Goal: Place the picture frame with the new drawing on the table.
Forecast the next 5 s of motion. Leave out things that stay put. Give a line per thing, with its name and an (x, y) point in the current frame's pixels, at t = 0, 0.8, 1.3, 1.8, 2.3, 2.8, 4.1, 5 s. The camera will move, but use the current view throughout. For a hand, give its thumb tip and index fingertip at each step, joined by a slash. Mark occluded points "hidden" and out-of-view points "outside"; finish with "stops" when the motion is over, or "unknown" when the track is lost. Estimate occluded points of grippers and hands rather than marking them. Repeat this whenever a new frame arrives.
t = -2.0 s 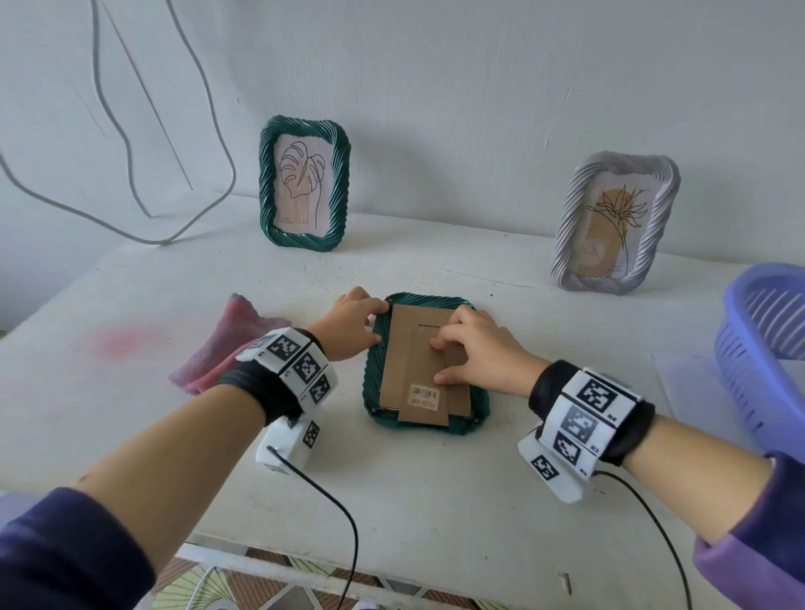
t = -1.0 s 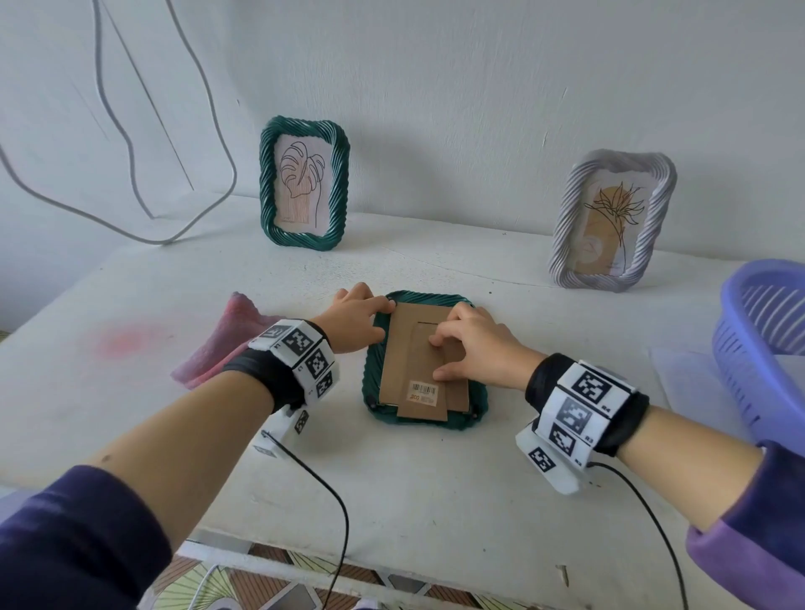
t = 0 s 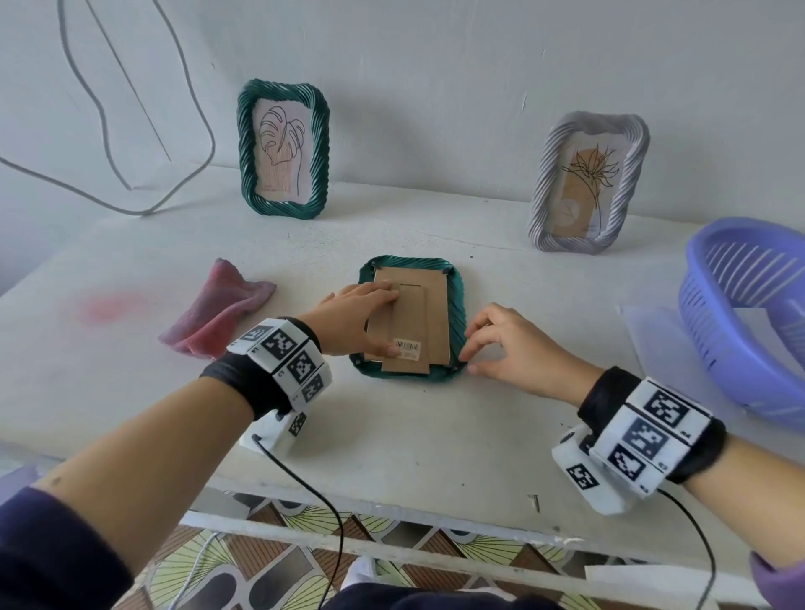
left hand: (401, 352)/(400, 288) (401, 351)/(399, 289) (400, 352)/(399, 289) (400, 352)/(398, 289) (400, 352)/(398, 290) (393, 346)/(395, 295) (347, 372)/(370, 353) (344, 357)/(372, 353)
right hand: (464, 365)/(458, 358) (468, 373)/(445, 359) (457, 371)/(442, 361) (443, 362)/(456, 364) (446, 359)/(456, 364) (427, 377)/(410, 351) (429, 381)/(415, 366) (429, 379)/(412, 360)

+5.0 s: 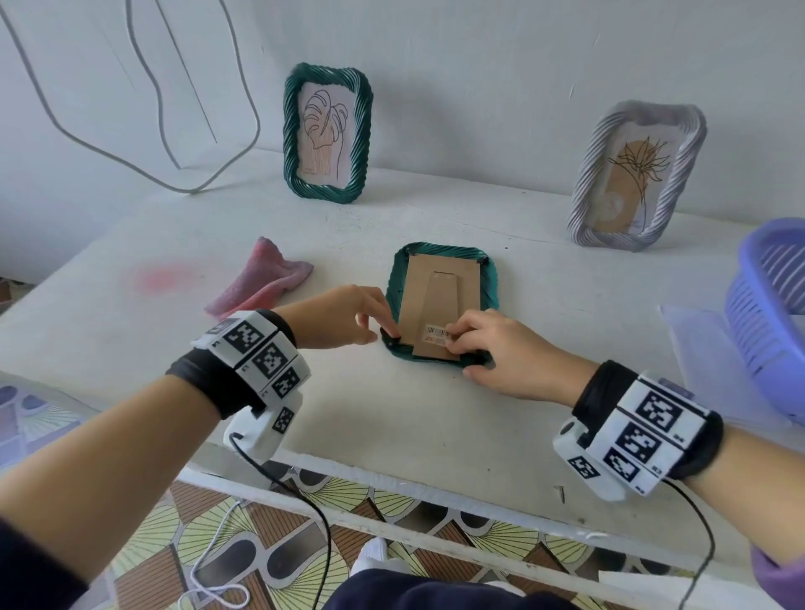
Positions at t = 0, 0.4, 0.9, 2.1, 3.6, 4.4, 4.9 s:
green twisted picture frame with leaf drawing: (440, 303) (442, 304) (441, 304) (351, 269) (418, 298) stops
pink and purple cloth: (260, 279) (260, 279) (260, 279) (260, 279) (267, 285) (312, 250) (407, 244)
left hand: (377, 337)/(404, 336) (409, 305)/(444, 289) (424, 309)/(444, 287) (315, 266)/(315, 231) (280, 302)/(296, 261) (325, 251)/(351, 245) (406, 250)/(430, 251)
right hand: (459, 365)/(443, 345) (466, 362)/(441, 344) (501, 310)/(497, 272) (413, 299)/(421, 257) (446, 320)/(458, 271) (439, 334)/(459, 263) (441, 333)/(459, 265)

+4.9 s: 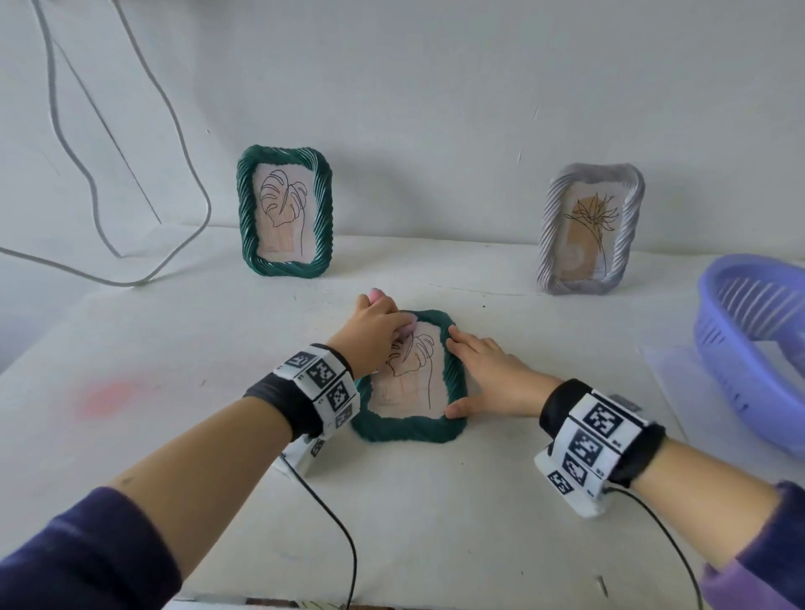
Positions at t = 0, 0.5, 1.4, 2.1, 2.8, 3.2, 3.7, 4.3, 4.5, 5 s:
pink and purple cloth: (390, 322) (396, 327) (414, 335) (393, 342) (385, 361) (383, 363) (400, 372) (411, 376) (414, 349) (424, 350)
left hand: (388, 326)/(411, 321) (399, 330)/(416, 328) (412, 339)/(428, 341) (394, 350)/(410, 353) (387, 368)/(404, 369) (389, 368)/(406, 370) (406, 389)/(421, 392) (413, 388)/(427, 388) (419, 355)/(439, 358) (431, 360)/(446, 366)
right hand: (439, 414)/(444, 334) (439, 414)/(443, 336) (440, 414)/(444, 337) (436, 426)/(443, 336) stops

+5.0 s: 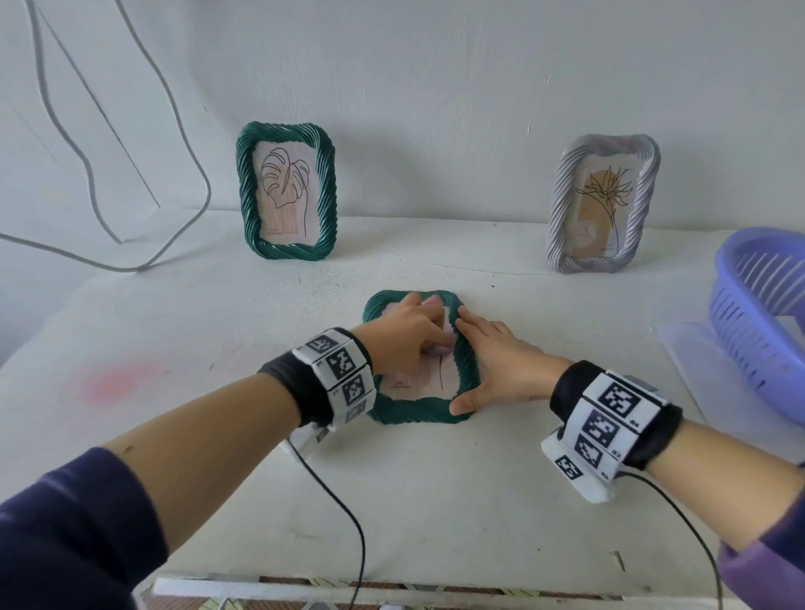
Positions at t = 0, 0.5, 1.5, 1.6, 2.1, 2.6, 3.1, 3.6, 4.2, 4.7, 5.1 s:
green twisted picture frame with leaf drawing: (420, 356) (418, 357) (418, 356) (418, 357) (418, 358) (419, 358) (417, 357) (422, 351) (400, 315) (330, 318) (354, 277)
pink and purple cloth: (435, 330) (411, 329) (366, 322) (340, 315) (258, 360) (235, 369) stops
left hand: (442, 341)/(456, 347) (410, 335)/(430, 342) (370, 328)/(391, 326) (346, 323)/(367, 318) (258, 371)/(283, 342) (297, 330)/(300, 302) (388, 367)/(377, 325) (396, 363)/(379, 315) (436, 297)/(407, 253) (284, 310)/(311, 284) (296, 312)/(300, 281)
right hand: (445, 409)/(454, 312) (445, 412)/(454, 314) (447, 412)/(455, 315) (447, 412)/(455, 315) (445, 413)/(456, 315) (445, 415)/(457, 315) (443, 413)/(457, 312) (471, 328)/(473, 301) (444, 262)/(442, 231) (426, 261)/(410, 241) (435, 293)/(417, 274)

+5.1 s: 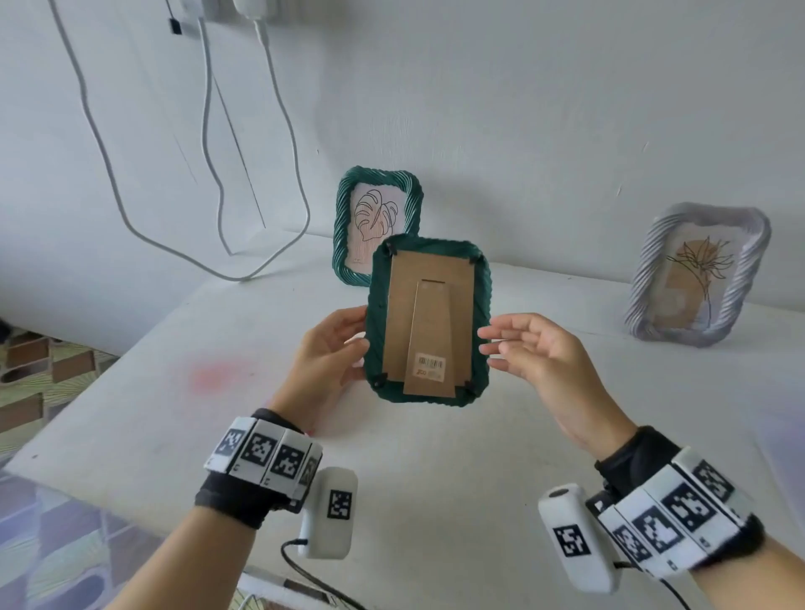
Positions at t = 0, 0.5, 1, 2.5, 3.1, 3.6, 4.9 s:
green twisted picture frame with leaf drawing: (428, 319) (496, 319) (515, 326) (581, 363) (546, 313) (519, 252) (522, 247)
left hand: (371, 343)/(379, 315) (432, 348)/(437, 316) (456, 357)/(462, 325) (572, 414)/(547, 325) (493, 331)/(500, 261) (480, 271)/(479, 212) (478, 271)/(478, 221)
right hand: (504, 346)/(489, 326) (534, 365)/(529, 333) (575, 339)/(564, 314) (593, 362)/(604, 303) (594, 344)/(583, 258) (561, 276)/(548, 208) (550, 282)/(547, 214)

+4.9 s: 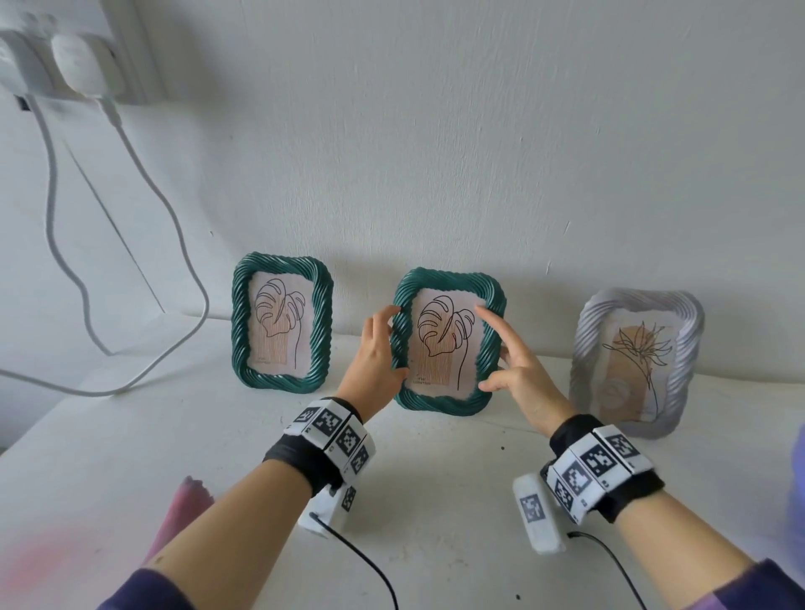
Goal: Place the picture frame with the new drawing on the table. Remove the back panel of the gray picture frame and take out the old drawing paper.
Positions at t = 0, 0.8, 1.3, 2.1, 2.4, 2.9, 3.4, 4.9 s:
gray twisted picture frame with flower drawing: (636, 362) (632, 364) (628, 364) (483, 416) (441, 489) (432, 482) (480, 482) (431, 538)
left hand: (403, 368)/(397, 310) (571, 404)/(556, 340) (592, 421)/(580, 342) (425, 472)/(402, 385) (376, 569)/(359, 464) (472, 576)/(486, 499) (487, 551)/(479, 465) (351, 553)/(356, 520)
right hand: (479, 390)/(469, 307) (670, 389)/(686, 338) (665, 400)/(685, 351) (564, 456)/(569, 388) (524, 529)/(516, 450) (502, 538)/(505, 449) (501, 584)/(491, 472) outside/(437, 551)

